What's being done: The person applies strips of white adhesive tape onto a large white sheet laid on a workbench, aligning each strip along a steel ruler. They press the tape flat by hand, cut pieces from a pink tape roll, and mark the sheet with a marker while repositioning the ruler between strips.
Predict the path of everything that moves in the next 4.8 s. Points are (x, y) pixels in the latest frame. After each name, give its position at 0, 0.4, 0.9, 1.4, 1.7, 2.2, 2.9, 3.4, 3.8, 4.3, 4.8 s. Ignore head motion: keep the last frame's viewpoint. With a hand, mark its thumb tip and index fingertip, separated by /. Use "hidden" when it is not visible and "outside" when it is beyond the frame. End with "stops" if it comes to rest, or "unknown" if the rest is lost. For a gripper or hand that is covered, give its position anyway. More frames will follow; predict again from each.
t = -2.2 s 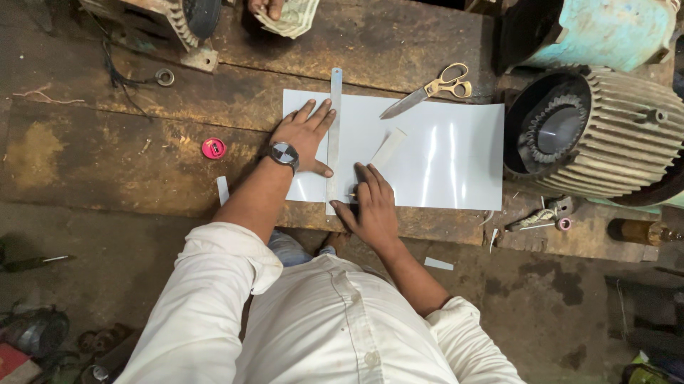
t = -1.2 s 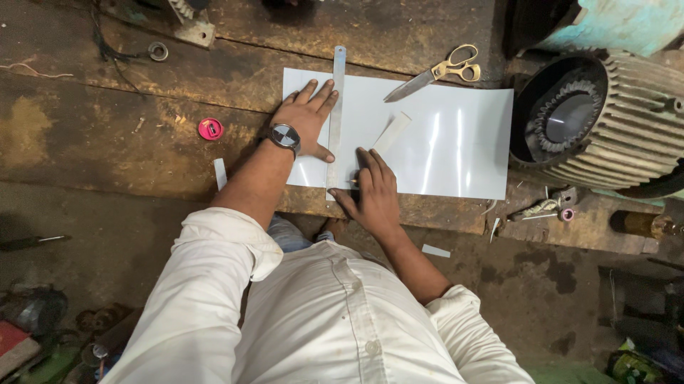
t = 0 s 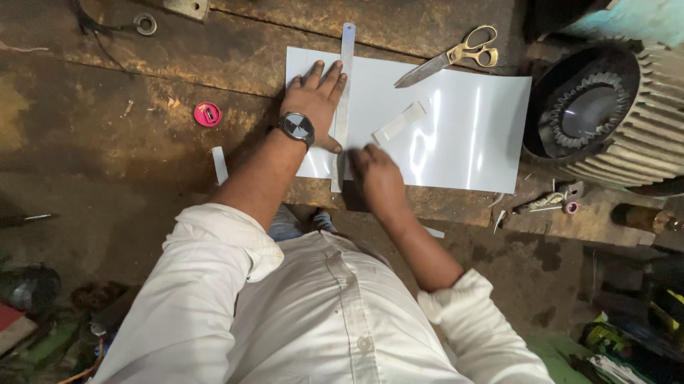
steel ruler: (343, 107) (345, 110) (345, 111) (323, 114) stops
wide translucent white strip: (399, 123) (399, 123) (399, 123) (361, 175) (348, 197) (348, 193) (347, 191) (348, 191) (348, 192) (355, 104) (356, 93)
short pencil: hidden hidden hidden hidden (355, 181) (386, 189) (375, 189) (375, 170) (375, 154) (375, 134) (375, 134)
left hand: (337, 154)/(346, 69) (339, 157)/(346, 74) (340, 157)/(347, 74) (321, 127)/(324, 76) (335, 187)/(349, 169) (347, 195)/(351, 172) (345, 192)/(350, 170) (342, 194)/(350, 170) (342, 197)/(351, 170) (364, 102)/(370, 75) (362, 87)/(369, 60)
right hand: (351, 161)/(353, 154) (348, 101)/(350, 95) (353, 187)/(354, 179) (368, 185)/(365, 162) (357, 213)/(354, 204) (388, 192)/(389, 185) (378, 195)/(381, 186) (365, 187)/(364, 176) (365, 188)/(364, 178) (378, 131)/(381, 124) (378, 137)/(381, 128)

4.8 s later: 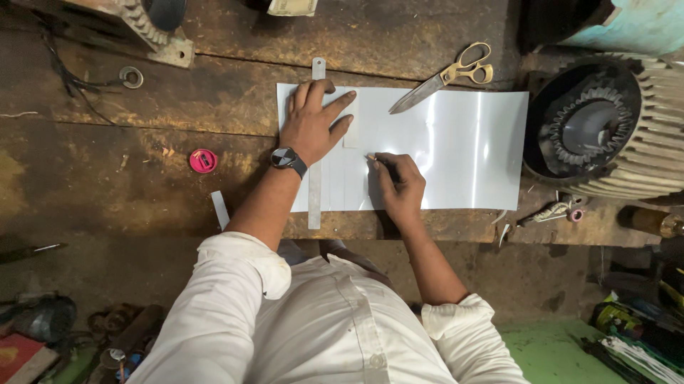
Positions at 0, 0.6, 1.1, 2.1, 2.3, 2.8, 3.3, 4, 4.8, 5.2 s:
steel ruler: (316, 143) (316, 143) (316, 143) (351, 143) (348, 146) (351, 140) (350, 138) stops
wide translucent white strip: (351, 119) (349, 120) (350, 120) (416, 148) stops
short pencil: (373, 158) (363, 93) (363, 111) (370, 205) (369, 205) (368, 204) (370, 203) (369, 204) (369, 204) hidden
left hand: (357, 113)/(362, 86) (358, 115)/(364, 84) (358, 113)/(365, 83) (369, 138)/(369, 94) (373, 141)/(362, 94) (375, 142)/(353, 88) (347, 174)/(353, 94) (345, 176)/(351, 93) (348, 184)/(350, 93) (348, 184)/(351, 94)
right hand: (377, 160)/(379, 151) (361, 93)/(363, 80) (363, 107)/(364, 96) (346, 216)/(376, 186) (346, 215)/(375, 187) (346, 211)/(374, 192) (350, 211)/(374, 191) (349, 211)/(373, 195) (353, 211)/(376, 195) (375, 173)/(376, 164)

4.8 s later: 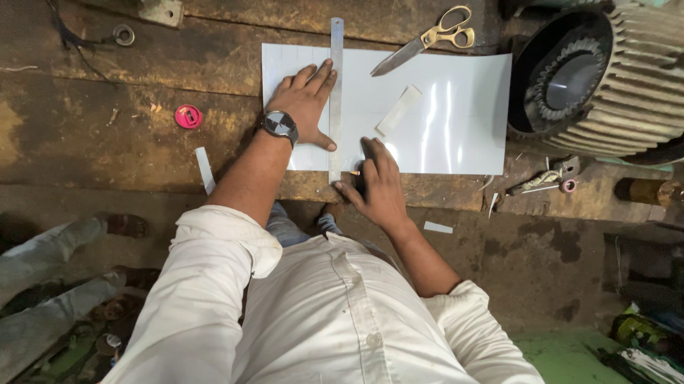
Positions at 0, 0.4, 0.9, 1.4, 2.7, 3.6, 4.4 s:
steel ruler: (336, 101) (336, 100) (337, 99) (339, 99) (298, 115) stops
wide translucent white strip: (399, 111) (399, 111) (399, 111) (399, 111) (347, 183) (347, 184) (345, 91)
short pencil: (356, 173) hidden hidden hidden (362, 192) hidden (373, 142)
left hand: (335, 154)/(337, 62) (336, 155)/(338, 64) (338, 156)/(341, 68) (336, 158)/(342, 74) (344, 188)/(350, 163) (344, 191)/(350, 164) (351, 90)/(357, 63)
right hand: (340, 179)/(363, 164) (360, 139)/(361, 130) (344, 164)/(344, 147) (343, 123)/(345, 117) (366, 194)/(366, 184) (367, 181)/(365, 169) (379, 143)/(381, 135)

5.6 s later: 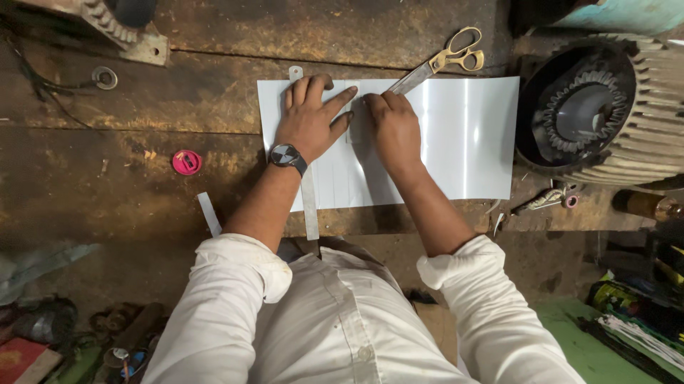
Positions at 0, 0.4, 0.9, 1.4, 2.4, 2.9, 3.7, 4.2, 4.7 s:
steel ruler: (303, 153) (303, 153) (345, 158) (363, 149) stops
wide translucent white strip: (353, 115) (351, 114) (443, 151) stops
short pencil: (362, 97) (365, 130) (369, 167) (372, 199) (373, 197) (372, 197) (372, 197) hidden hidden
left hand: (357, 110)/(364, 78) (337, 113)/(349, 76) (346, 156)/(354, 109) (372, 141)/(362, 86) (354, 182)/(352, 90) stops
right hand: (360, 90)/(360, 79) (355, 124)/(354, 102) (376, 193)/(381, 177) (352, 207)/(379, 178) (354, 207)/(380, 182) (355, 207)/(380, 186) (355, 207)/(379, 187) (374, 195)/(381, 180) (367, 169)/(365, 158)

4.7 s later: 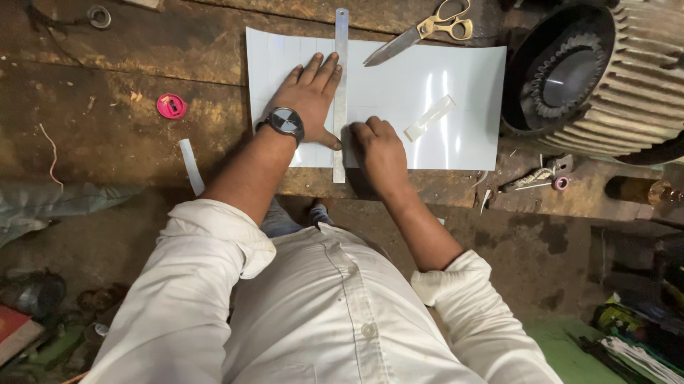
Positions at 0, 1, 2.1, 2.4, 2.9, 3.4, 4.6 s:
steel ruler: (341, 96) (340, 95) (274, 94) stops
wide translucent white strip: (430, 117) (430, 117) (339, 174) (338, 175) (336, 186) (336, 187) (342, 111)
short pencil: hidden hidden (349, 191) (374, 180) (362, 176) (358, 179) (368, 143)
left hand: (340, 152)/(341, 60) (342, 153)/(343, 66) (332, 172)/(342, 152) (335, 176)/(340, 150) (331, 189)/(336, 163) (330, 191)/(335, 166) (347, 120)/(349, 84)
right hand: (353, 136)/(352, 125) (370, 171)/(372, 153) (352, 192)/(351, 179) (367, 184)/(374, 177) (367, 181)/(369, 174) (361, 185)/(364, 177) (372, 147)/(374, 139)

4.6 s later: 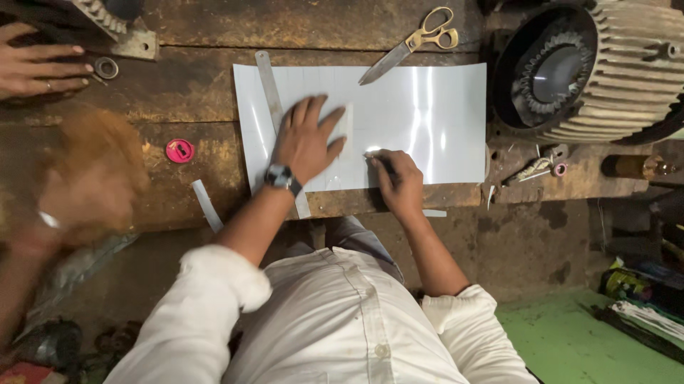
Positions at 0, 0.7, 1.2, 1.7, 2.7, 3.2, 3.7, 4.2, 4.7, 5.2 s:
steel ruler: (281, 134) (281, 134) (281, 134) (281, 134) (351, 137) (352, 140) (353, 140) (351, 138) (349, 135) (347, 130)
wide translucent white strip: (344, 130) (342, 97) (342, 98) (342, 99) (429, 144) stops
short pencil: (371, 156) (372, 161) hidden hidden (369, 188) (367, 187) (367, 188) (370, 188) hidden hidden
left hand: (349, 137)/(346, 102) (345, 101)/(343, 64) (346, 101)/(344, 61) (338, 105)/(342, 66) (351, 144)/(360, 105) (350, 152)/(343, 90) (351, 154)/(344, 89) (347, 175)/(343, 91) (347, 175)/(342, 93) (346, 175)/(341, 101)
right hand: (376, 159)/(377, 151) (378, 163)/(378, 154) (350, 73)/(350, 61) (350, 90)/(349, 73) (348, 197)/(374, 162) (347, 198)/(373, 167) (345, 199)/(372, 168) (354, 192)/(373, 167) (356, 179)/(357, 169) (335, 62)/(342, 57)

